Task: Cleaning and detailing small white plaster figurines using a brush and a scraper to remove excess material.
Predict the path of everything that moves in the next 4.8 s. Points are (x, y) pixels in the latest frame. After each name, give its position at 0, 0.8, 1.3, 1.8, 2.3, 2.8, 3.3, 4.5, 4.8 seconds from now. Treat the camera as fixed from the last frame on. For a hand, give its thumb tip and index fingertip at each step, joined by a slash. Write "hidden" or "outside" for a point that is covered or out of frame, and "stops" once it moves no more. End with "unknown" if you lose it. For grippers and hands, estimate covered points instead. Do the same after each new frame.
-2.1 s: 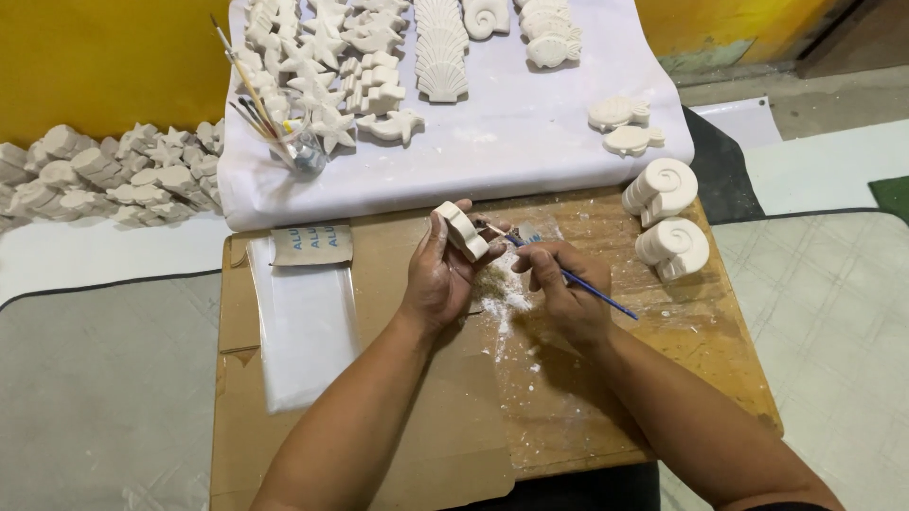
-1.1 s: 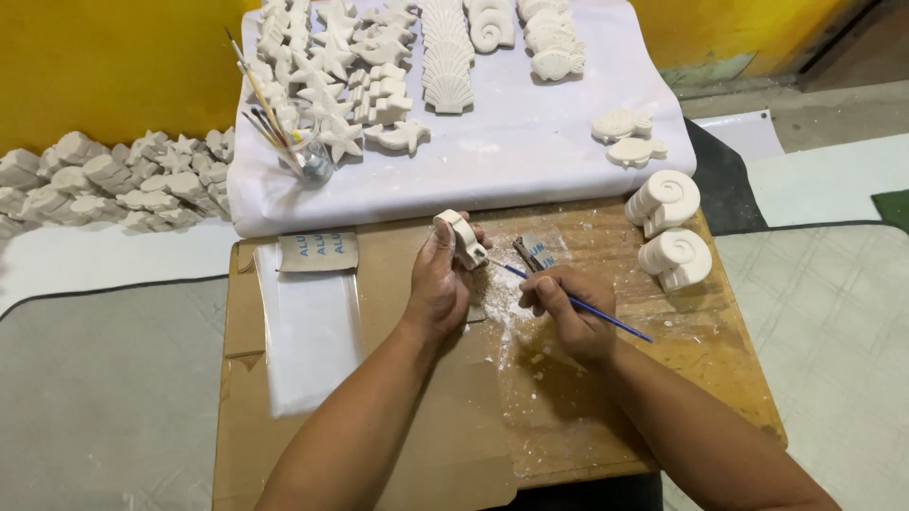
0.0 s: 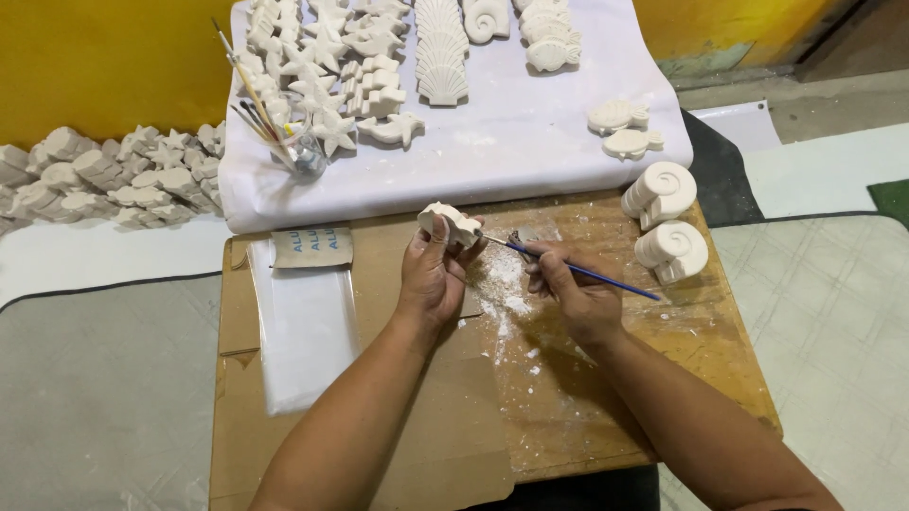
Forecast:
white plaster fish figurine: (450, 224) (454, 224) (457, 225) (454, 221) (457, 225) (460, 227) (461, 227) (481, 229) (484, 228)
blue-handled paintbrush: (565, 264) (563, 281) (571, 277) (562, 281) (568, 275) (567, 277) (564, 283) (555, 287) (563, 284)
left hand: (435, 216)/(446, 215) (441, 220)/(445, 210) (442, 222)/(443, 207) (442, 221)/(440, 206) (445, 224)/(444, 214) (447, 223)/(449, 222) (448, 219)/(448, 208) (458, 224)/(472, 225) (463, 228)/(479, 229)
right hand: (547, 254)/(531, 244) (533, 272)/(520, 266) (546, 266)/(527, 263) (535, 268)/(521, 262) (546, 261)/(529, 256) (544, 262)/(528, 259) (539, 267)/(522, 264) (530, 273)/(520, 269) (533, 268)/(524, 262)

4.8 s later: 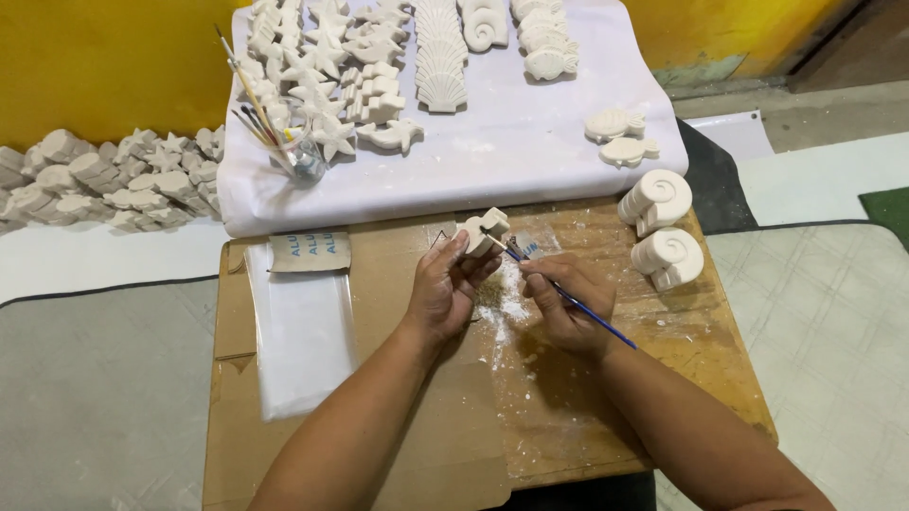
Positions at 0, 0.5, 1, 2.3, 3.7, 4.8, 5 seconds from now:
blue-handled paintbrush: (561, 290) (580, 274) (578, 281) (574, 281) (588, 257) (553, 304) (565, 294)
right hand: (531, 273)/(523, 267) (562, 257)/(543, 252) (557, 264)/(547, 260) (549, 263)/(542, 258) (573, 242)/(550, 247) (526, 287)/(518, 285) (538, 281)/(529, 276)

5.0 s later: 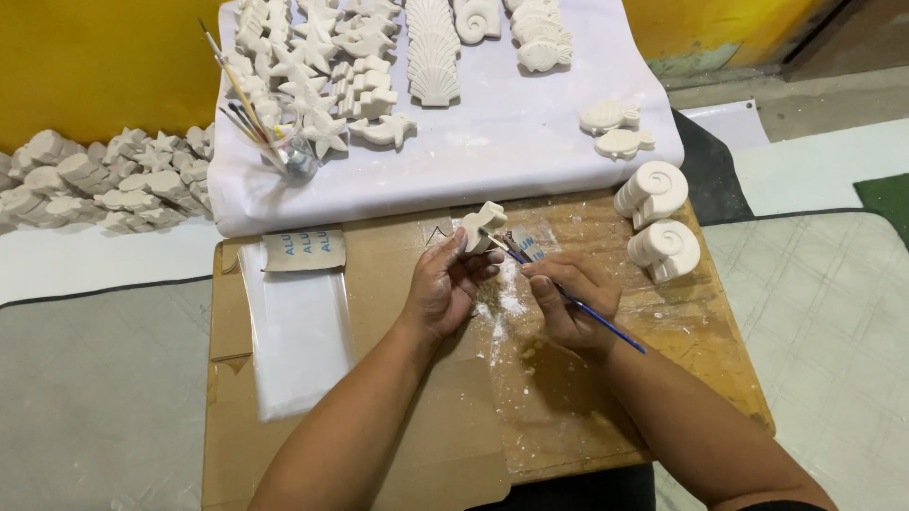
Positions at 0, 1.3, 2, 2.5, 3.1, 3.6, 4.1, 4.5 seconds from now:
right hand: (535, 278)/(527, 273) (519, 288)/(513, 288) (535, 270)/(525, 271) (536, 274)/(523, 275) (524, 282)/(513, 281) (540, 272)/(529, 272) (533, 278)/(522, 282) (527, 279)/(517, 284)

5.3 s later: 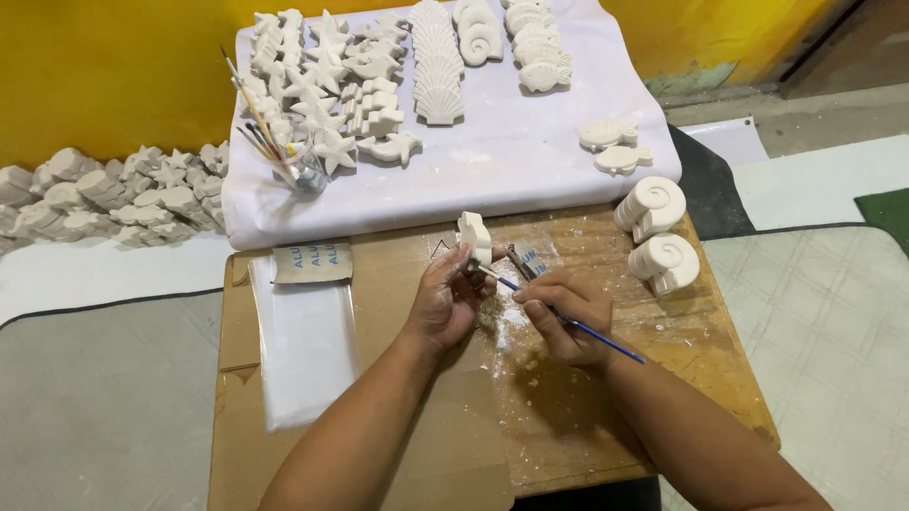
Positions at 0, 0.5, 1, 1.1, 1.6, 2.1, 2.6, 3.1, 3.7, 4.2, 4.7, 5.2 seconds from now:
white plaster fish figurine: (474, 240) (475, 241) (474, 241) (474, 238) (477, 245) (476, 248) (486, 249) (477, 237) (479, 238) (486, 243) (491, 246) (495, 253)
blue-handled paintbrush: (555, 311) (552, 324) (557, 321) (557, 317) (551, 315) (562, 312) (547, 311) (562, 310) (565, 293) (577, 279) (578, 279) (579, 272)
left hand: (465, 245)/(480, 242) (466, 246)/(480, 241) (467, 246)/(479, 242) (466, 245)/(476, 241) (459, 248)/(476, 252) (456, 253)/(470, 256) (467, 256)/(488, 254) (479, 254)/(476, 229) (455, 244)/(464, 224) (464, 246)/(473, 227) (471, 249)/(481, 233) (475, 249)/(490, 241)
right hand: (528, 303)/(519, 302) (520, 311)/(512, 309) (523, 309)/(516, 311) (527, 308)/(520, 306) (524, 304)/(513, 301) (537, 303)/(525, 301) (522, 302)/(510, 296) (530, 292)/(521, 295) (535, 274)/(523, 278) (554, 262)/(535, 273) (555, 268)/(536, 280) (563, 257)/(541, 257)

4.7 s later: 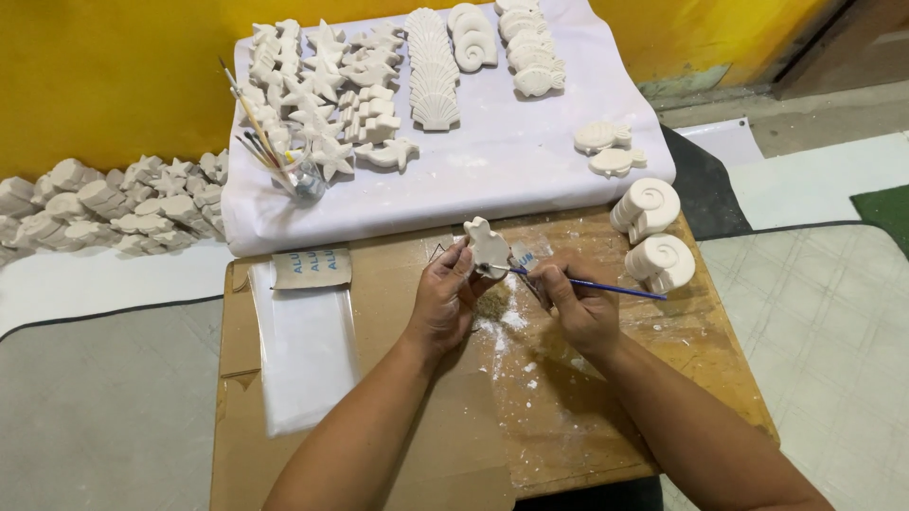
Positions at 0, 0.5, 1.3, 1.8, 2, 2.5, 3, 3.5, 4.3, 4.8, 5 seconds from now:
blue-handled paintbrush: (572, 280) (574, 272) (569, 281) (581, 273) (580, 283) (579, 278) (579, 286) (581, 280) (591, 282) stops
right hand: (549, 269)/(531, 282) (557, 258)/(536, 258) (552, 269)/(530, 275) (567, 260)/(546, 260) (560, 272)/(539, 274) (565, 266)/(545, 263) (554, 271)/(541, 265) (563, 261)/(547, 254) (572, 264)/(548, 269) stops

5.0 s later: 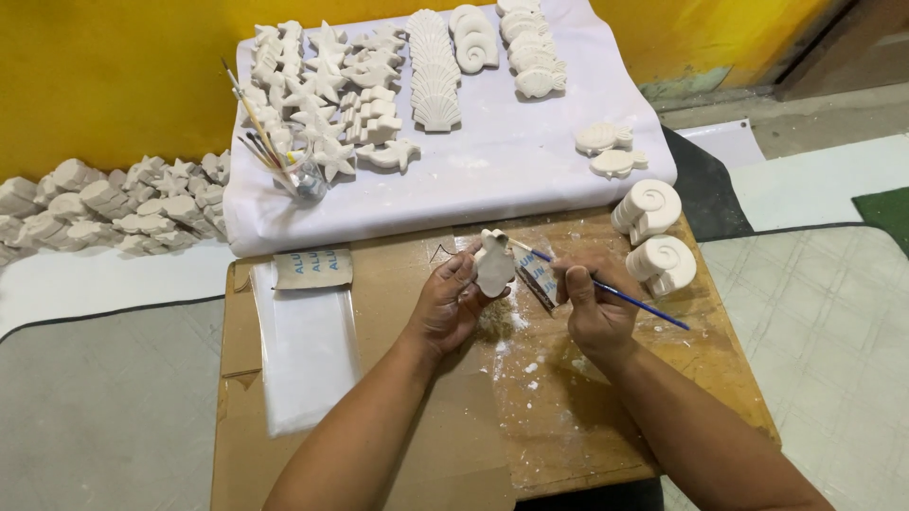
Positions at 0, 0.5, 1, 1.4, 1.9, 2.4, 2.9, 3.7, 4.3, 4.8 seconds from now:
blue-handled paintbrush: (591, 281) (587, 285) (585, 292) (579, 289) (584, 291) (588, 293) (588, 288) (616, 289) (621, 293) (604, 292)
left hand: (469, 259)/(483, 242) (474, 261)/(484, 244) (474, 260)/(484, 242) (477, 261)/(488, 241) (477, 262)/(487, 243) (478, 262)/(487, 243) (476, 262)/(485, 243) (489, 269)/(485, 241) stops
right hand: (574, 267)/(550, 271) (571, 269)/(550, 268) (559, 280)/(544, 286) (559, 279)/(543, 272) (562, 282)/(545, 278) (566, 280)/(546, 278) (571, 277)/(554, 269) (597, 275)/(567, 282) (605, 279)/(569, 292) (585, 276)/(559, 278)

